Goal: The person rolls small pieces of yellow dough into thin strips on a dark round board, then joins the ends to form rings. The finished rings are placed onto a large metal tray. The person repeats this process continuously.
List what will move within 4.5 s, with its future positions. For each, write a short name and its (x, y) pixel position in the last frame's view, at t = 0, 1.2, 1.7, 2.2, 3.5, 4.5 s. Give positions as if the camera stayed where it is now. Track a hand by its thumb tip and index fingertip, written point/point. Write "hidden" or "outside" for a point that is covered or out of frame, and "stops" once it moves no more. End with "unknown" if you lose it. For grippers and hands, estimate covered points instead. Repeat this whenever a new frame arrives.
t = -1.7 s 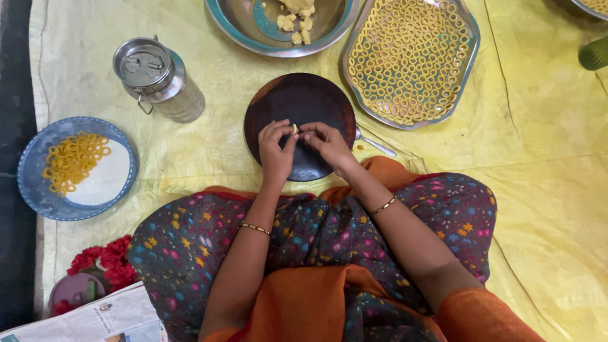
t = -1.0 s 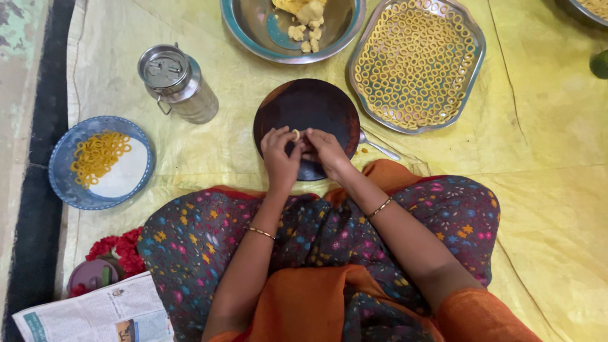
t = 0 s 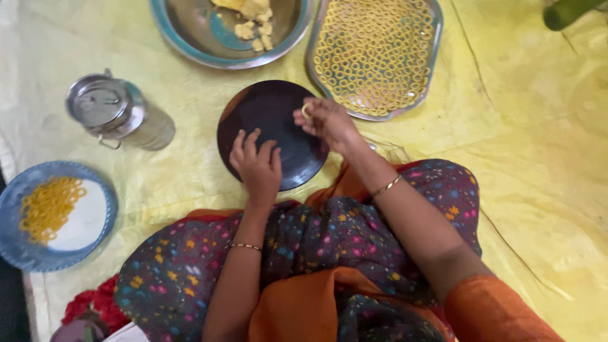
small yellow dough ring: (308, 111) (395, 105) (397, 111) stops
left hand: (277, 149)/(273, 142) (281, 152)/(278, 145) (280, 153)/(278, 147) (279, 152)/(277, 147) (264, 76)/(254, 60) (283, 80)/(276, 77)
right hand: (309, 107)/(305, 102) (397, 107)/(392, 102) (400, 115)/(396, 115) (405, 112)/(395, 112) (292, 157)/(288, 143) (292, 155)/(292, 142)

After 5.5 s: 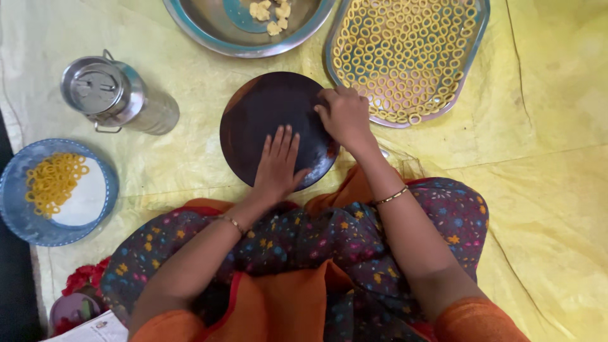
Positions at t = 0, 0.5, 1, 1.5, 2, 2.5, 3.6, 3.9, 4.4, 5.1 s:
small piece of yellow dough: hidden hidden hidden (283, 162) (282, 151) (281, 140) (287, 137) (291, 154) (291, 131) (291, 130)
left hand: (309, 172)/(295, 134) (315, 141)/(293, 101) (317, 116)/(304, 78) (318, 188)/(314, 149) (316, 122)/(304, 87) (317, 120)/(297, 87) (335, 138)/(331, 100) (339, 177)/(335, 140) (317, 107)/(305, 74) (313, 101)/(289, 71)
right hand: (317, 108)/(322, 97) (315, 102)/(319, 93) (313, 109)/(315, 98) (308, 113)/(310, 100) (308, 115)/(307, 102) (310, 110)/(309, 96) (313, 102)/(314, 88) (311, 102)/(314, 91) (315, 101)/(318, 91) (312, 106)/(315, 96)

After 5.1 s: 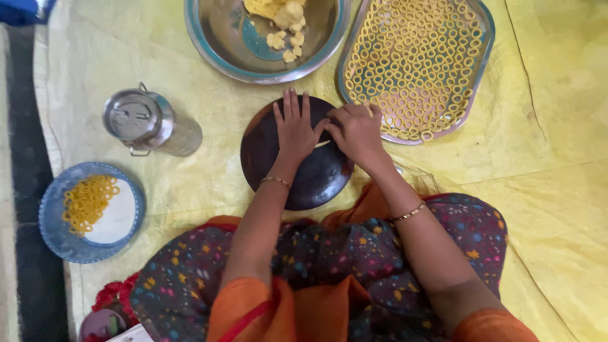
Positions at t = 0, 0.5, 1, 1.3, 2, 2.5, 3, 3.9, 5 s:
small piece of yellow dough: (307, 148) (303, 178) (295, 150) (298, 174) (297, 152) (295, 150) (294, 172) (291, 168) (293, 150)
left hand: (328, 121)/(306, 94) (336, 197)/(318, 159) (327, 126)/(311, 95) (337, 194)/(328, 156) (322, 151)/(316, 117) (318, 133)/(303, 101) (319, 194)/(315, 158) (313, 175)/(309, 163) (295, 120)/(263, 99)
right hand: (328, 126)/(330, 117) (324, 126)/(329, 117) (326, 127)/(329, 119) (323, 128)/(326, 120) (318, 132)/(322, 124) stops

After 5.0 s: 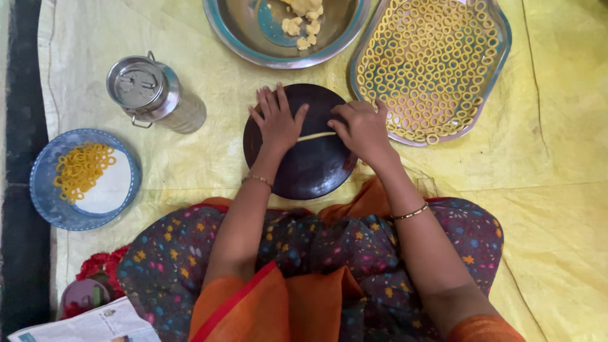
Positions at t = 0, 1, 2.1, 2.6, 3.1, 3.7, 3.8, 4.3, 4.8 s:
small piece of yellow dough: (303, 138) (302, 135) (304, 164) (299, 128) (302, 158) (300, 149) (301, 158) (298, 144) (303, 145)
left hand: (307, 108)/(277, 83) (317, 125)/(299, 90) (323, 184)/(314, 145) (312, 108)/(290, 79) (327, 183)/(320, 144) (330, 156)/(318, 118) (332, 175)/(325, 136) (338, 122)/(322, 87) (344, 122)/(329, 90)
right hand: (330, 124)/(335, 114) (325, 134)/(329, 123) (322, 134)/(327, 126) (324, 130)/(330, 123) (323, 132)/(328, 122) (332, 121)/(334, 114) (333, 120)/(335, 113) (337, 114)/(339, 107) (338, 115)/(341, 108)

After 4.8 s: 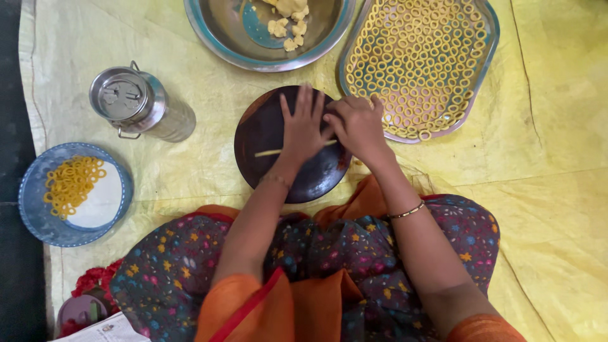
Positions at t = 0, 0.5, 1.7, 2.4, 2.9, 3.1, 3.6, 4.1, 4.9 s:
small piece of yellow dough: (295, 148) (305, 164) (299, 134) (299, 137) (306, 160) (304, 148) (304, 153) (297, 136) (290, 137)
left hand: (335, 124)/(319, 91) (351, 175)/(346, 141) (349, 105)/(342, 73) (347, 114)/(341, 84) (351, 176)/(348, 143) (345, 131)/(337, 102) (339, 160)/(329, 123) (310, 105)/(279, 80) (297, 112)/(266, 82)
right hand: (328, 117)/(331, 110) (327, 118)/(330, 111) (331, 114)/(336, 105) (331, 114)/(336, 103) (328, 113)/(331, 106) (330, 114)/(331, 107) (333, 110)/(335, 102) (337, 104)/(337, 98) (325, 117)/(327, 112)

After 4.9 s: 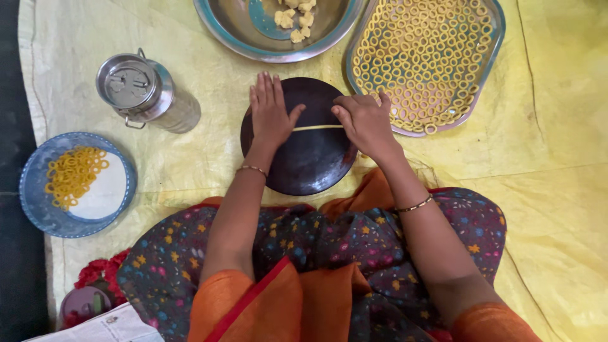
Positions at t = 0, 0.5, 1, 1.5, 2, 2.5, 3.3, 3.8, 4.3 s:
small piece of yellow dough: (296, 129) (303, 163) (299, 131) (302, 146) (303, 148) (299, 132) (299, 136) (306, 150) (311, 154)
left hand: (304, 104)/(274, 74) (311, 187)/(302, 144) (308, 119)/(291, 83) (328, 149)/(311, 112) (330, 156)/(317, 118) (325, 114)/(305, 81) (343, 109)/(318, 79) (359, 139)/(347, 108) (374, 163)/(366, 124)
right hand: (336, 108)/(337, 104) (332, 113)/(336, 108) (331, 114)/(336, 111) (332, 114)/(336, 110) (334, 113)/(337, 109) (335, 110)/(338, 105) (344, 103)/(345, 100) (345, 103)/(346, 98) (347, 99)/(349, 96)

